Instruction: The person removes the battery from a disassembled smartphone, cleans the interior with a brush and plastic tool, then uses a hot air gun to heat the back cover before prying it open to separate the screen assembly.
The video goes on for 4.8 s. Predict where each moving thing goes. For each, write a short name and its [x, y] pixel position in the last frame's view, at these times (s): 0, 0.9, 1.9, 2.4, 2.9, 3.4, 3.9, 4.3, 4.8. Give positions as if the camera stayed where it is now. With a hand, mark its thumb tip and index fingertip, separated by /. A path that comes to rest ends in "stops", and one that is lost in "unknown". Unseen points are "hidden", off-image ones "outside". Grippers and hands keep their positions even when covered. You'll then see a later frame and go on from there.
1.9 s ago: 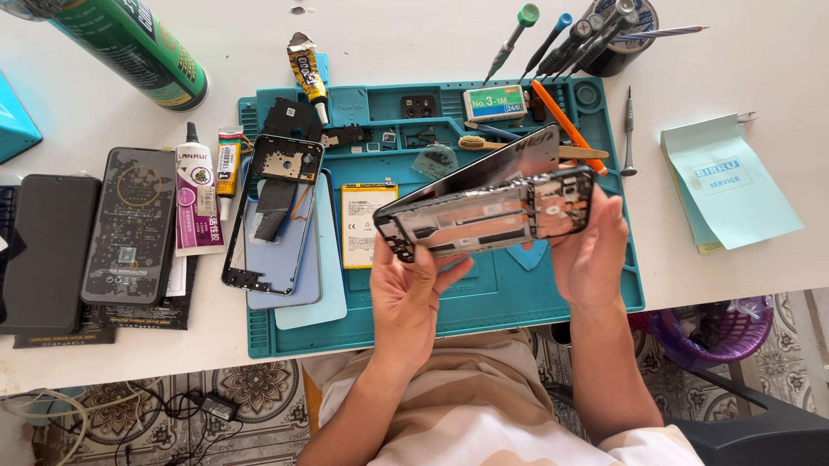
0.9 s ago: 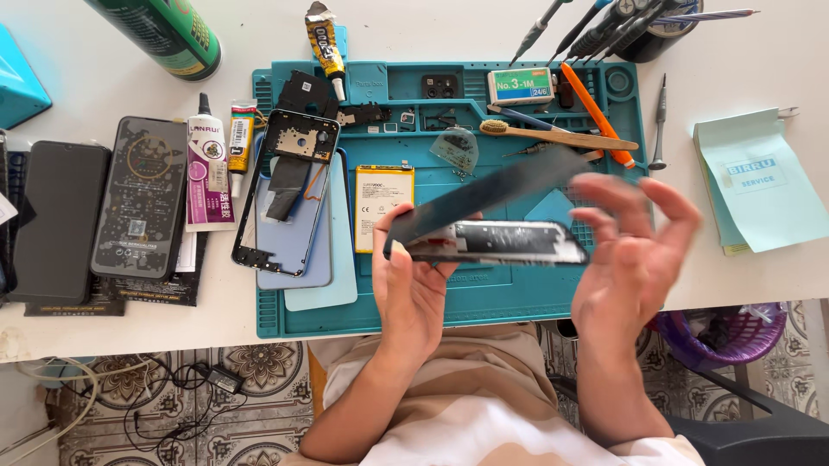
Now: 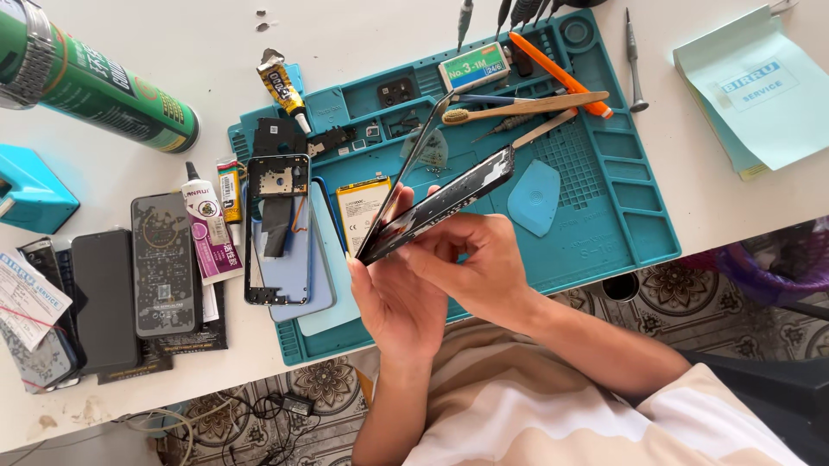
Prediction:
black and silver phone midframe: [440, 207] [433, 206] [430, 200] [422, 197] [436, 195] [430, 193] [434, 201] [464, 203] [502, 197]
phone display panel with orange flex cable: [407, 168] [393, 173] [384, 163] [377, 160] [391, 166] [380, 160] [381, 162] [407, 174] [436, 227]
left hand: [346, 264]/[386, 196] [335, 271]/[367, 199] [332, 267]/[373, 193] [329, 266]/[368, 193] [354, 272]/[371, 207] [342, 273]/[370, 199] [343, 273]/[369, 203] [379, 284]/[378, 217] [484, 312]/[447, 214]
right hand: [414, 253]/[410, 244] [435, 238]/[412, 215] [434, 247]/[459, 216] [429, 229]/[452, 188] [453, 207]/[467, 190] [427, 252]/[441, 244] [438, 285]/[437, 277] [457, 240]/[479, 166] [493, 263]/[491, 204]

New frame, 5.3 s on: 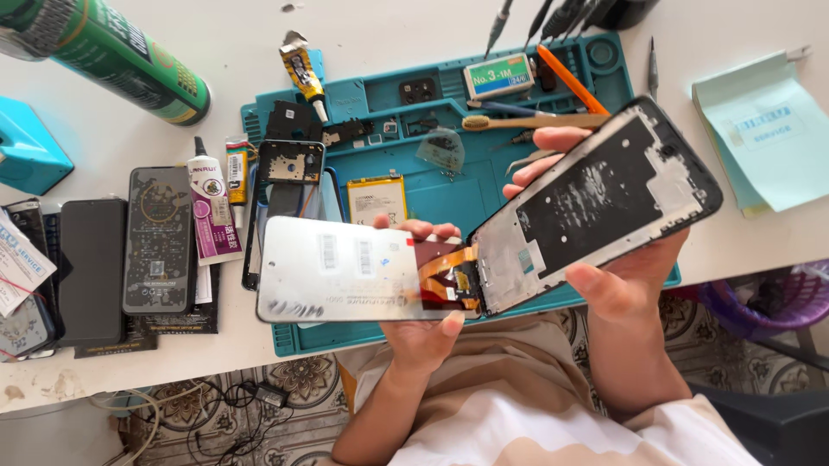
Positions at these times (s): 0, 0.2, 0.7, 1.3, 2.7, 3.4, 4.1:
black and silver phone midframe: [593, 205] [598, 200] [596, 213] [592, 219] [596, 225] [595, 233] [601, 231]
phone display panel with orange flex cable: [367, 269] [362, 285] [358, 290] [354, 287] [347, 319] [355, 298] [350, 303]
left hand: [455, 321]/[384, 219] [446, 320]/[371, 222] [437, 323]/[362, 226] [438, 320]/[359, 225] [436, 338]/[339, 253] [429, 334]/[356, 231] [425, 322]/[341, 239]
right hand: [577, 260]/[605, 127] [585, 255]/[615, 121] [604, 263]/[603, 142] [608, 273]/[615, 154] [606, 278]/[604, 163] [618, 275]/[601, 172] [624, 272]/[623, 171]

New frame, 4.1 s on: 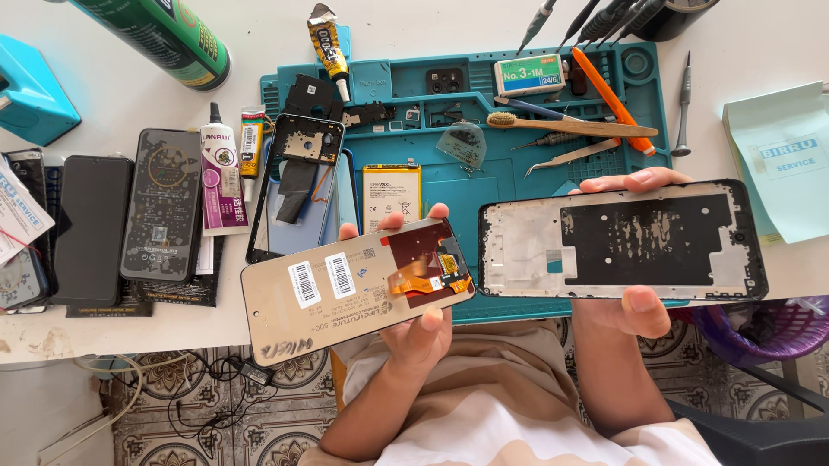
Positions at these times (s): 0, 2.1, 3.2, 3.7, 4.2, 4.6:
black and silver phone midframe: [622, 243] [491, 238] [496, 209] [543, 185] [530, 213] [428, 258]
phone display panel with orange flex cable: [356, 290] [394, 197] [372, 195] [416, 213] [390, 201] [390, 201]
blue rotary tool with long metal rod: hidden hidden [623, 214] [675, 198] [671, 201] [569, 242]
left hand: [432, 318]/[352, 224] [363, 264]/[405, 181] [400, 237]/[412, 270] [421, 234]/[402, 270] [442, 279]/[403, 220] [440, 276]/[480, 215]

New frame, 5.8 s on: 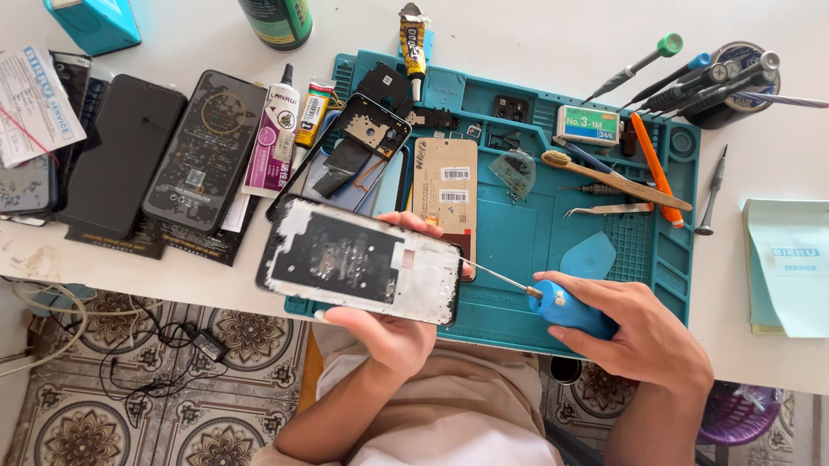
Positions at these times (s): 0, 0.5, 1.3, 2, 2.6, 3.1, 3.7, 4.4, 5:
black and silver phone midframe: [361, 261] [356, 263] [354, 267] [356, 266] [349, 272] stops
left hand: [323, 314]/[397, 215] [317, 326]/[397, 220] [308, 332]/[396, 224] [298, 328]/[399, 227] [293, 331]/[391, 232] [294, 329]/[394, 235] [291, 331]/[390, 236] stops
right hand: [555, 334]/[540, 275] [553, 335]/[534, 277] [552, 338]/[534, 279] [554, 342]/[531, 279] [554, 344]/[531, 283] [553, 343]/[531, 282] [553, 343]/[530, 281] [560, 341]/[539, 282] [551, 341]/[537, 295]

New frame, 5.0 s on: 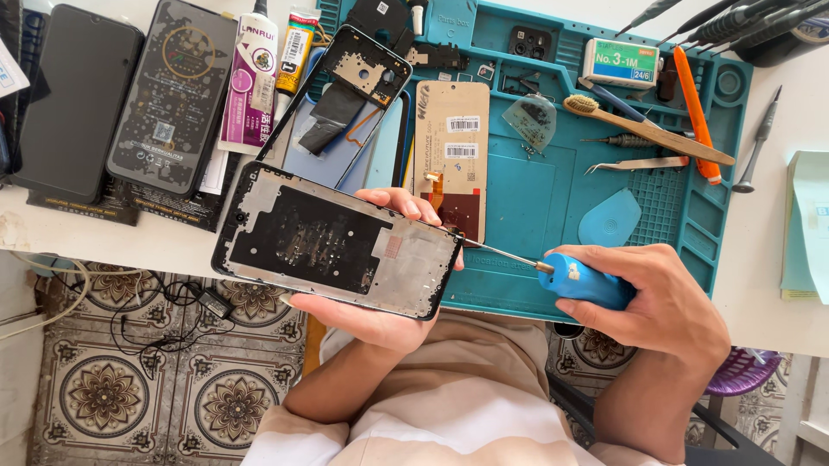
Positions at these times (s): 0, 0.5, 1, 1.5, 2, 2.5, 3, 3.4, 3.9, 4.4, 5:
black and silver phone midframe: [338, 242] [333, 253] [333, 267] [332, 264] [331, 267] [332, 264] stops
blue rotary tool with long metal rod: [584, 282] [583, 285] [583, 287] [582, 288] [583, 288] [579, 292] [580, 295] [579, 297] [579, 298] [578, 302] [579, 306]
left hand: [281, 306]/[384, 198] [280, 321]/[379, 207] [289, 338]/[378, 218] [289, 333]/[376, 213] [289, 336]/[374, 214] [289, 330]/[375, 212] [286, 330]/[372, 209] [284, 331]/[370, 210] [286, 334]/[370, 213] stops
right hand: [562, 307]/[549, 258] [563, 310]/[548, 259] [563, 314]/[546, 263] [562, 314]/[544, 263] [563, 315]/[547, 264] [561, 319]/[543, 269] [562, 323]/[541, 273] [562, 324]/[540, 273] [561, 328]/[536, 270] [563, 335]/[537, 279] [566, 340]/[537, 284]

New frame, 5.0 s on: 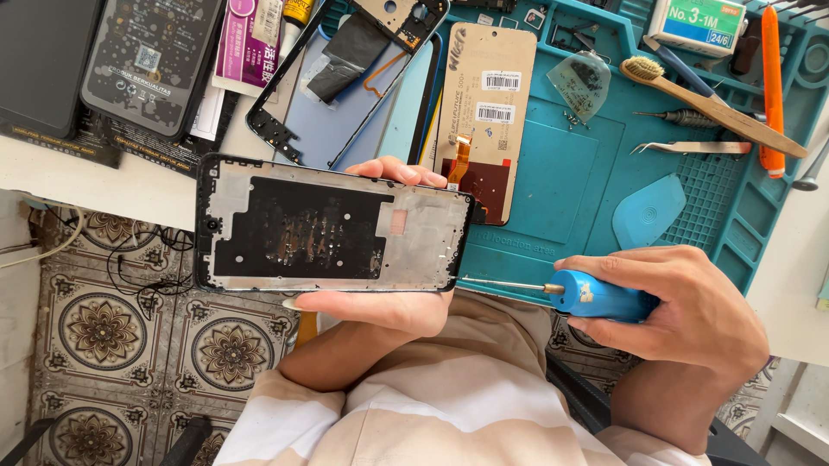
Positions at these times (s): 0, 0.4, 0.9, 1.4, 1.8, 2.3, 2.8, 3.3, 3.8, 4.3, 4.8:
black and silver phone midframe: [334, 225] [333, 231] [328, 247] [360, 277] [370, 288] [372, 294] [365, 290] [375, 295] [417, 307] [444, 313] [441, 309]
blue rotary tool with long metal rod: [602, 296] [598, 299] [601, 297] [619, 275] [619, 267] [613, 277] [617, 275] [615, 274] [612, 275] [613, 278] [612, 281]
left hand: [280, 305]/[381, 180] [283, 314]/[378, 180] [307, 335]/[364, 183] [388, 370]/[332, 186] [418, 356]/[337, 228] [422, 374]/[323, 294] [425, 370]/[348, 350] [444, 375]/[362, 346] [502, 371]/[386, 258] [526, 368]/[407, 277] [520, 354]/[398, 268]
right hand: [583, 330]/[559, 269] [581, 333]/[556, 272] [582, 329]/[559, 267] [591, 301]/[583, 245] [594, 292]/[591, 235] [589, 300]/[585, 246] [591, 297]/[589, 245] [590, 298]/[587, 247] [589, 298]/[584, 247] [587, 303]/[581, 252] [585, 307]/[577, 255]

